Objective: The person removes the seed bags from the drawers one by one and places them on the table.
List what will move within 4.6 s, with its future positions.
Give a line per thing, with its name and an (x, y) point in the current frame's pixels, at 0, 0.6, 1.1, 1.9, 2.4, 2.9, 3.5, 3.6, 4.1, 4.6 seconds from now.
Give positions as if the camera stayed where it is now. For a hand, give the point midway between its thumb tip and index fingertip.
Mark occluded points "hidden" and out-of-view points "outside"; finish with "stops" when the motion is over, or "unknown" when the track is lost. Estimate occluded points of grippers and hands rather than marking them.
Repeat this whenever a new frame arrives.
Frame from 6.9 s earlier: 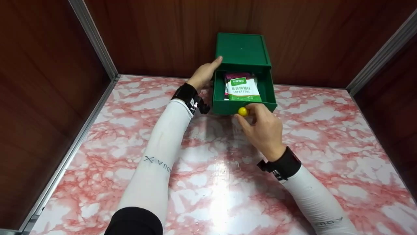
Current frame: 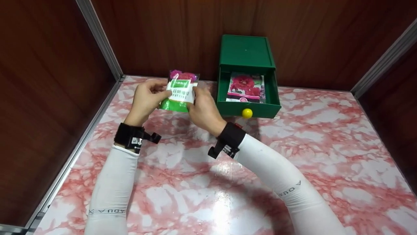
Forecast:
green and white seed bag: hidden (185, 106) (195, 115) (200, 116) stops

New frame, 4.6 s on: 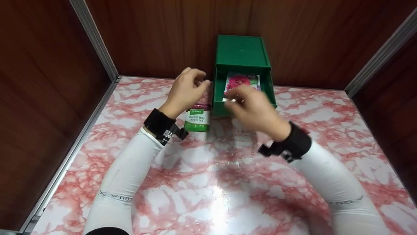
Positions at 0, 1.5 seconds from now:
left hand: (210, 77) (237, 92)
right hand: (229, 97) (257, 91)

